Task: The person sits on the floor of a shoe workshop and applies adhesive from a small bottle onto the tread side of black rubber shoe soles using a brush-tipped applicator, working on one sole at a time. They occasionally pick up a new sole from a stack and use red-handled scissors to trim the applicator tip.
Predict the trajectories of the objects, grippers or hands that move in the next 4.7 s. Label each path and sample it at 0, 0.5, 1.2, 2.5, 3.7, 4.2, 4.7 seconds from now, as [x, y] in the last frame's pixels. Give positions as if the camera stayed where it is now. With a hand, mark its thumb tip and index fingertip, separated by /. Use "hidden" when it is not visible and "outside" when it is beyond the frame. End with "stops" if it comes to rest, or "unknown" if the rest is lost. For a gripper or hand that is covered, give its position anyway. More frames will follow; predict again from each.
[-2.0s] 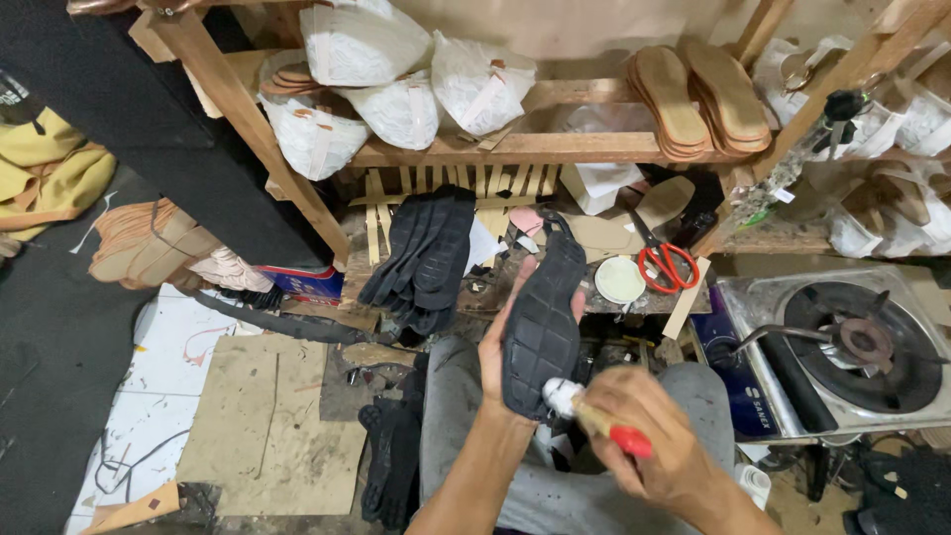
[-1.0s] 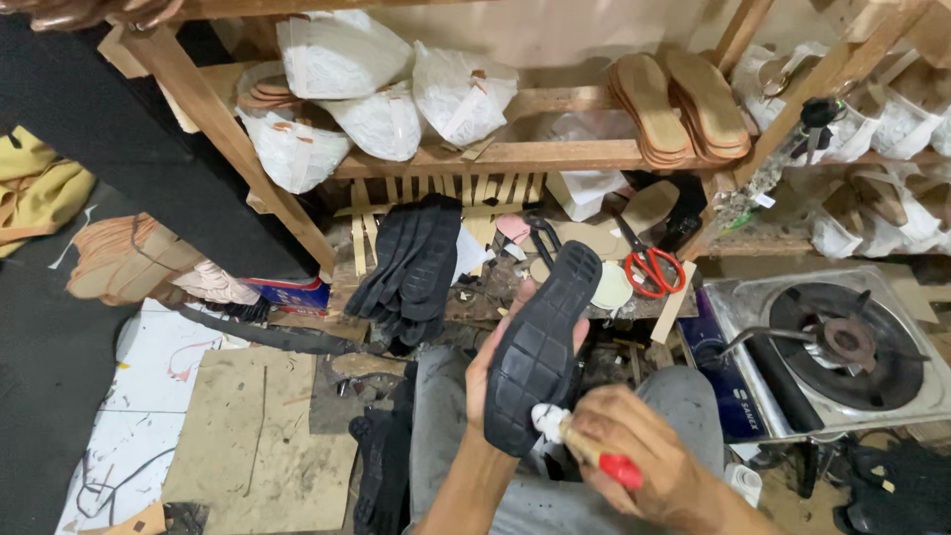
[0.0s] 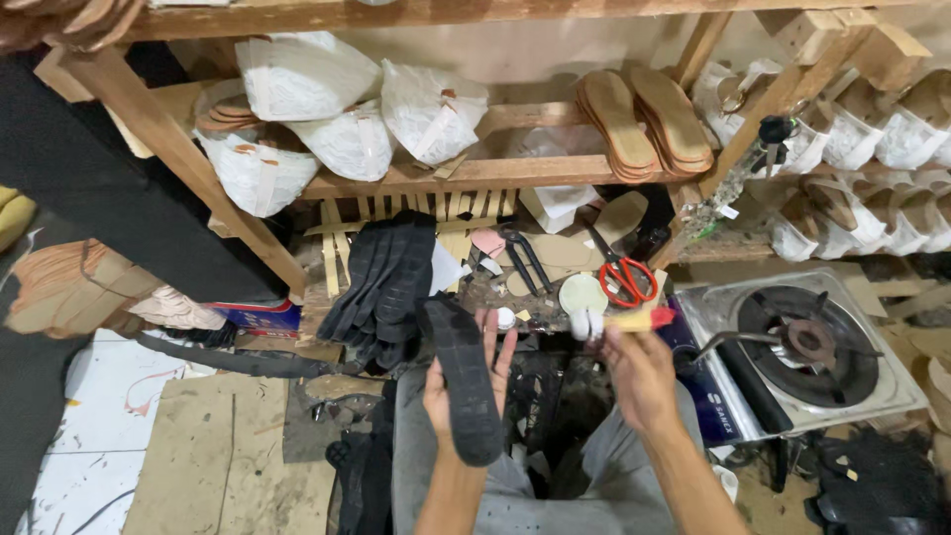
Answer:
red-tipped brush with white cloth head: [624, 321] [595, 299] [580, 324] [553, 462] [554, 462] [606, 329] [613, 306]
black rubber shoe sole: [462, 379] [459, 442] [524, 416] [515, 413] [510, 416] [504, 418] [477, 405]
left hand: [439, 354]/[461, 317] [434, 429]/[445, 386] [482, 371]/[528, 334] [444, 377]/[527, 346] [430, 381]/[516, 360] [428, 382]/[506, 362] [422, 369]/[495, 344]
right hand: [616, 325]/[602, 315] [588, 307]/[593, 294] [572, 337]/[570, 324] [561, 454]/[548, 421] [558, 465]/[552, 432] [601, 351]/[600, 337] [624, 310]/[604, 303]

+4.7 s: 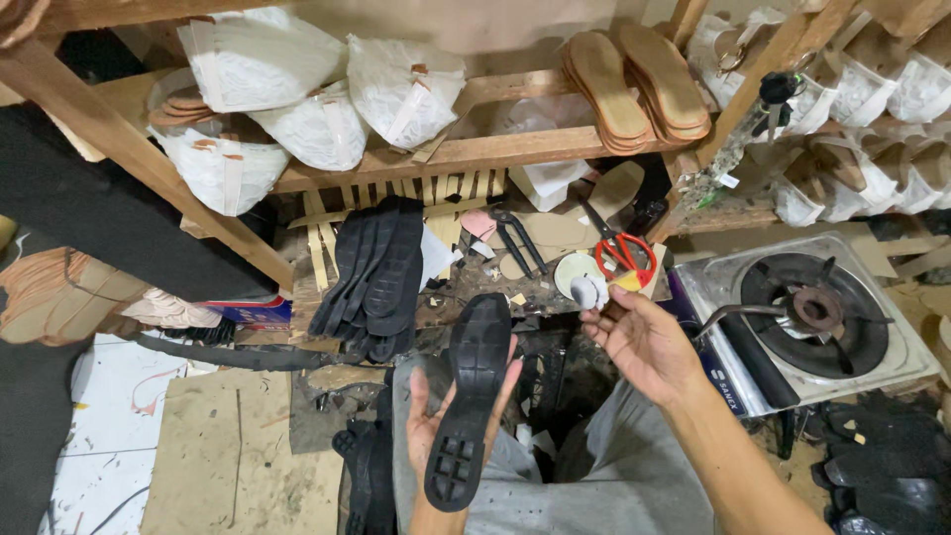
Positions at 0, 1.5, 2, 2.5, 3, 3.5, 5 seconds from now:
red-tipped brush with white cloth head: [609, 287] [564, 331] [559, 358] [538, 444] [539, 436] [558, 442] [556, 480]
black rubber shoe sole: [471, 398] [525, 372] [520, 364] [518, 357] [521, 349] [501, 355] [511, 348]
left hand: [412, 365]/[487, 334] [453, 351]/[533, 308] [449, 353]/[526, 311] [443, 350]/[518, 308] [441, 343]/[516, 305] [425, 340]/[500, 305] [421, 348]/[509, 300]
right hand: [621, 291]/[601, 284] [554, 354]/[550, 343] [552, 392]/[548, 372] [539, 449]/[530, 430] [539, 455]/[530, 438] [555, 461]/[544, 445] [550, 488]/[548, 457]

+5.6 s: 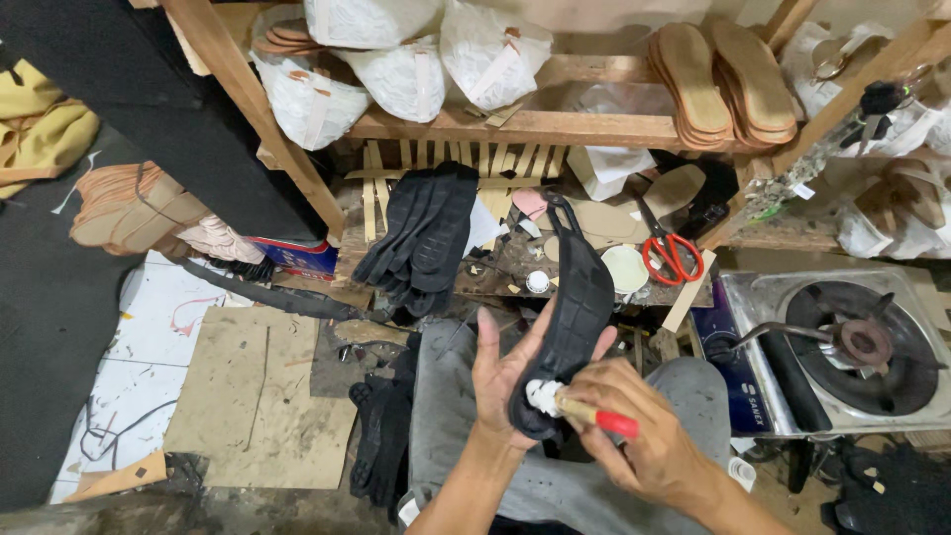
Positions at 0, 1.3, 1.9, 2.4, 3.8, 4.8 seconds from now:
red-tipped brush with white cloth head: [580, 410] [645, 267] [646, 264] [586, 327] [566, 369] [557, 419]
black rubber shoe sole: [569, 330] [526, 358] [521, 348] [545, 354] [538, 379] [531, 365]
left hand: [476, 314]/[578, 288] [469, 335]/[513, 301] [476, 312]/[519, 287] [496, 305]/[566, 296] [487, 321]/[563, 322] [483, 330]/[539, 327]
right hand: [587, 410]/[576, 384] [632, 275]/[641, 262] [633, 272]/[644, 270] [583, 347]/[581, 336] [573, 382]/[567, 365] [558, 434]/[552, 419]

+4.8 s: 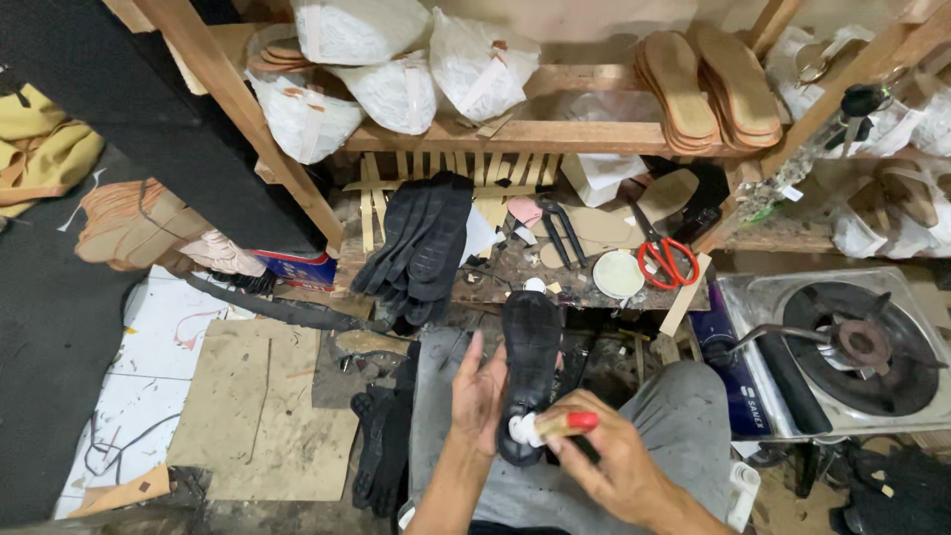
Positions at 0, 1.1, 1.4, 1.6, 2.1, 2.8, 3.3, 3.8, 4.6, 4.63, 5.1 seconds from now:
red-tipped brush with white cloth head: [553, 425] [717, 380] [712, 385] [714, 386] [666, 398] outside outside [884, 468] [630, 271] stops
black rubber shoe sole: [528, 372] [375, 424] [373, 401] [379, 387] [481, 384] [801, 517] outside outside hidden hidden hidden
black rubber shoe sole: hidden hidden hidden hidden hidden hidden hidden [336, 225] [479, 428] [479, 427] [501, 379]
left hand: [480, 337]/[535, 333] [331, 403]/[344, 392] [339, 391]/[355, 377] [341, 381]/[355, 368] [454, 384]/[464, 360] [398, 232]/[379, 212] [406, 249]/[388, 241] [351, 221]/[345, 213] [450, 403]/[471, 388] [448, 402]/[470, 385] [476, 353]/[495, 323]
right hand: [554, 439]/[548, 425] [706, 375]/[697, 375] [703, 390]/[696, 384] [704, 391]/[696, 378] [658, 409]/[646, 385] outside/[813, 507] outside [871, 469]/[854, 454] [614, 275]/[626, 262] [614, 275]/[624, 262] [619, 268]/[632, 261]

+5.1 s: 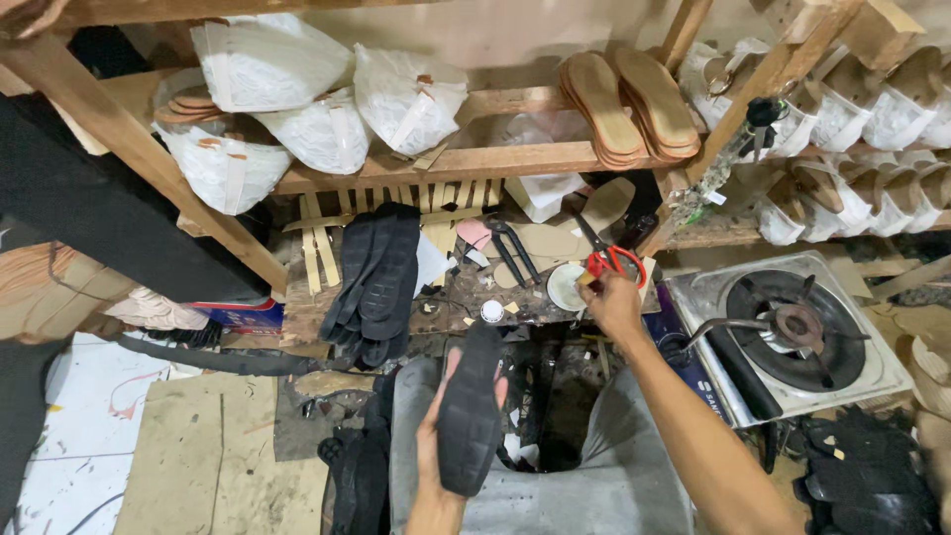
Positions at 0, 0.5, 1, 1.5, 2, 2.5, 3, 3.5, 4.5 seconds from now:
red-tipped brush with white cloth head: [588, 276] [561, 332] [545, 343] [529, 401] [522, 423] [553, 423] [545, 426] [562, 414] [600, 281]
black rubber shoe sole: [470, 409] [520, 367] [523, 366] [514, 354] [507, 349] [487, 347] [495, 343] [501, 356] [446, 385]
left hand: [441, 386]/[457, 351] [498, 340]/[509, 308] [504, 340]/[516, 306] [499, 335]/[505, 299] [480, 327]/[490, 301] [463, 320]/[471, 288] [462, 316]/[478, 282] [474, 325]/[497, 288] [424, 376]/[455, 333]
right hand: [572, 280]/[584, 271] [550, 349]/[548, 340] [538, 370]/[535, 355] [524, 415]/[520, 399] [532, 438]/[515, 415] [555, 430]/[542, 406] [541, 424]/[537, 406] [556, 411]/[551, 396] [588, 283]/[593, 275]

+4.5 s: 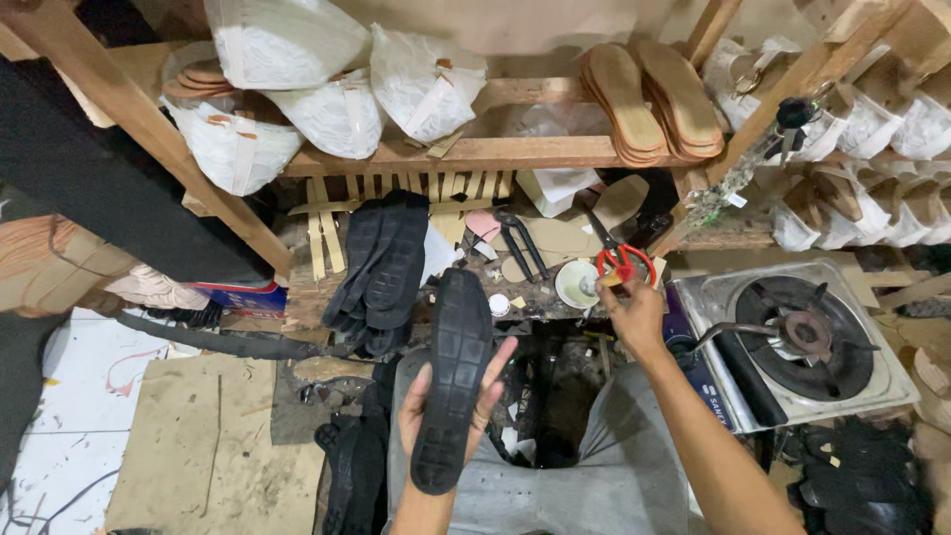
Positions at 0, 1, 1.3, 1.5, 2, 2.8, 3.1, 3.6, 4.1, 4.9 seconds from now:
red-tipped brush with white cloth head: [609, 279] [580, 318] [571, 327] [553, 370] [563, 359] [562, 431] [580, 394] [618, 267] [599, 281] [562, 356]
black rubber shoe sole: [452, 379] [518, 401] [513, 405] [513, 400] [512, 399] [497, 397] [494, 399] [494, 417] [474, 429] [521, 373]
left hand: [429, 370]/[462, 327] [502, 401]/[522, 324] [478, 371]/[521, 335] [458, 358]/[527, 340] [447, 354]/[526, 332] [443, 361]/[507, 339] [443, 363]/[505, 347] [443, 376]/[509, 363] [437, 418]/[467, 399] [456, 360]/[524, 330]
right hand: [596, 281]/[602, 273] [572, 325]/[565, 316] [561, 340]/[552, 327] [546, 380]/[543, 361] [555, 384]/[548, 356] [567, 426]/[557, 394] [579, 399]/[576, 378] [607, 283]/[609, 274] [587, 285]/[604, 284] [555, 374]/[554, 356]

